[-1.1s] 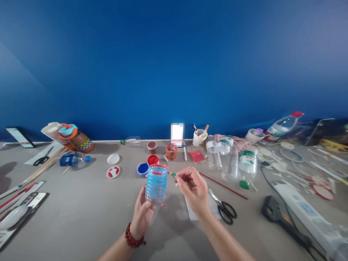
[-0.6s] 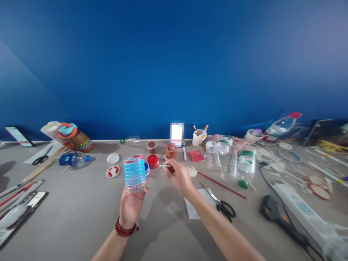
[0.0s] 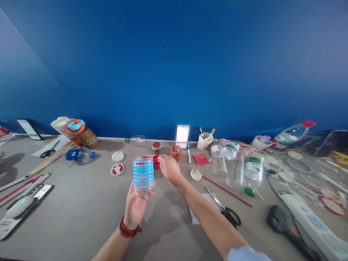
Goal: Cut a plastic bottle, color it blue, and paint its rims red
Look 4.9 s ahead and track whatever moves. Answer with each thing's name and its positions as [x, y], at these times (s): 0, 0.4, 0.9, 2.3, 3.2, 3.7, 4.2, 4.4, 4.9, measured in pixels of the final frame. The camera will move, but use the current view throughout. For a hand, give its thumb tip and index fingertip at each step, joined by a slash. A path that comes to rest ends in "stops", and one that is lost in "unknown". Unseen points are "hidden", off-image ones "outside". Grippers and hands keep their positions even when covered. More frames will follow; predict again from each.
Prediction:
cut plastic bottle, blue with red rim: [144, 175] [143, 175] [143, 174] [167, 189] stops
small white paint applicator stick: [159, 159] [159, 161] [160, 161] [183, 180] [181, 181] stops
left hand: [135, 191]/[143, 180] [135, 190]/[143, 180] [136, 190]/[143, 181] [156, 199]/[166, 194] [156, 199]/[165, 194] stops
right hand: [162, 161]/[158, 162] [161, 162]/[156, 161] [162, 161]/[157, 160] [191, 189]/[185, 190] stops

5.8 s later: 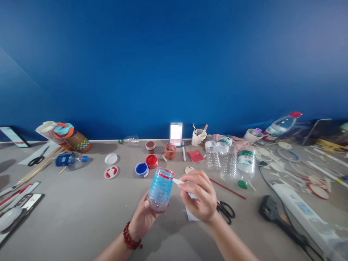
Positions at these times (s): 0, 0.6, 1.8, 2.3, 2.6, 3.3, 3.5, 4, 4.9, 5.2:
right hand: [184, 186]/[180, 189] [184, 187]/[179, 190] [184, 180]/[182, 184] [183, 181]/[180, 185] [180, 180]/[175, 185] [183, 181]/[180, 185] stops

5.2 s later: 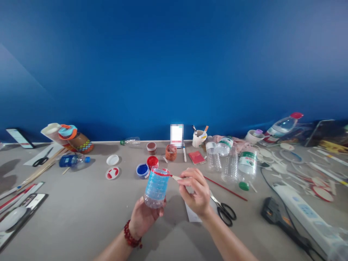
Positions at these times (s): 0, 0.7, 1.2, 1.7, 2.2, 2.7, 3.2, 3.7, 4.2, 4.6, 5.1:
cut plastic bottle, blue with red rim: [156, 188] [157, 188] [156, 189] [156, 189] [156, 189] [160, 183] [157, 181] [138, 173] stops
small white paint applicator stick: [176, 178] [175, 180] [174, 180] [176, 180] [177, 179] [190, 183] [188, 186] [165, 165] [154, 161] [155, 161] [160, 160]
left hand: [145, 196]/[159, 194] [145, 196]/[160, 194] [145, 196]/[160, 194] [144, 196]/[160, 194] [143, 196]/[160, 194] [157, 202]/[151, 188] [156, 200]/[145, 186] [138, 187]/[134, 182] stops
right hand: [183, 182]/[179, 186] [182, 183]/[180, 188] [181, 184]/[178, 188] [182, 183]/[179, 188] [184, 183]/[181, 188] [192, 181]/[191, 183] [190, 185]/[188, 184] [165, 167]/[164, 170] [156, 161]/[156, 164] [155, 162]/[155, 165] [161, 161]/[162, 166]

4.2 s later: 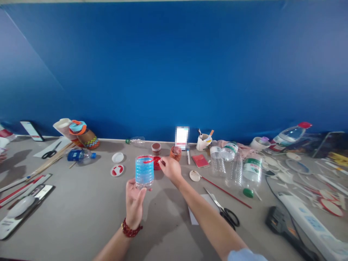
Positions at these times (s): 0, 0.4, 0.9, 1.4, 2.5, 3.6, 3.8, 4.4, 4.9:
cut plastic bottle, blue with red rim: [145, 172] [145, 172] [145, 172] [163, 181] [167, 186] stops
small white paint applicator stick: [159, 161] [160, 162] [165, 160] [193, 182] [189, 188] [186, 186] stops
left hand: [143, 186]/[139, 181] [144, 187]/[139, 181] [145, 187]/[140, 181] [161, 199]/[152, 185] [163, 202]/[155, 188] [165, 204]/[156, 190] stops
right hand: [161, 161]/[161, 165] [160, 162]/[159, 165] [166, 162]/[167, 166] [195, 180]/[191, 178] [194, 190]/[193, 186] [190, 186]/[191, 190] [191, 187]/[192, 190] [189, 187]/[189, 189] [189, 187]/[189, 189]

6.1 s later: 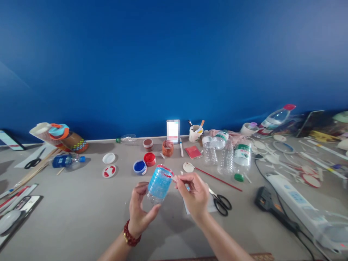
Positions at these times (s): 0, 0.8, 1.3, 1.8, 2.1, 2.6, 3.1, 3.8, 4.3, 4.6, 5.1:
cut plastic bottle, blue with red rim: [160, 183] [160, 183] [160, 184] [161, 183] [163, 191] [163, 197] [162, 199] stops
small white paint applicator stick: [175, 178] [175, 179] [178, 180] [184, 177] [182, 186] [180, 198] [182, 197] [180, 195] [180, 192] [179, 194] [179, 191]
left hand: [158, 202]/[149, 189] [158, 203]/[149, 189] [158, 202]/[149, 189] [151, 195]/[150, 182] [150, 193]/[154, 180] [149, 198]/[154, 183] [149, 200]/[155, 184] [149, 202]/[155, 185] stops
right hand: [179, 180]/[179, 182] [180, 181]/[179, 183] [182, 181]/[182, 184] [188, 177]/[185, 174] [186, 185]/[186, 180] [182, 197]/[185, 200] [182, 195]/[185, 197] [181, 192]/[183, 195] [181, 190]/[184, 192] [180, 192]/[182, 195] [181, 189]/[183, 192]

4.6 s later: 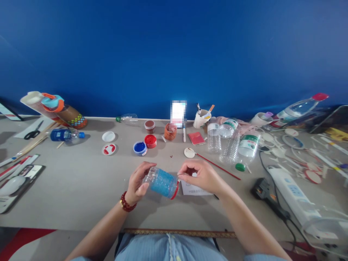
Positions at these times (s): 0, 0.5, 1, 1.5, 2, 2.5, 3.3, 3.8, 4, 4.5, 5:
cut plastic bottle, blue with red rim: [162, 182] [162, 183] [161, 183] [161, 181] [162, 173] [162, 172] [147, 175] [148, 175] [149, 174] [154, 174] [159, 176]
small white paint applicator stick: [179, 178] [180, 175] [181, 177] [178, 176] [185, 166] [183, 154] [154, 140] [152, 140] [153, 141] [164, 141] [183, 171]
left hand: [148, 183]/[155, 167] [147, 184]/[155, 167] [146, 184]/[154, 166] [147, 182]/[153, 165] [147, 179]/[151, 162] [148, 180]/[148, 163] [128, 181]/[132, 165] [130, 179]/[134, 164] [130, 179]/[134, 165] [136, 179]/[141, 162] [143, 182]/[147, 164]
right hand: [181, 177]/[182, 179] [182, 174]/[183, 177] [181, 174]/[184, 176] [179, 172]/[182, 174] [187, 160]/[190, 164] [186, 155]/[184, 156] [155, 139]/[155, 143] [155, 141]/[154, 143] [154, 141]/[154, 144] [167, 141]/[165, 142] [190, 166]/[185, 169]

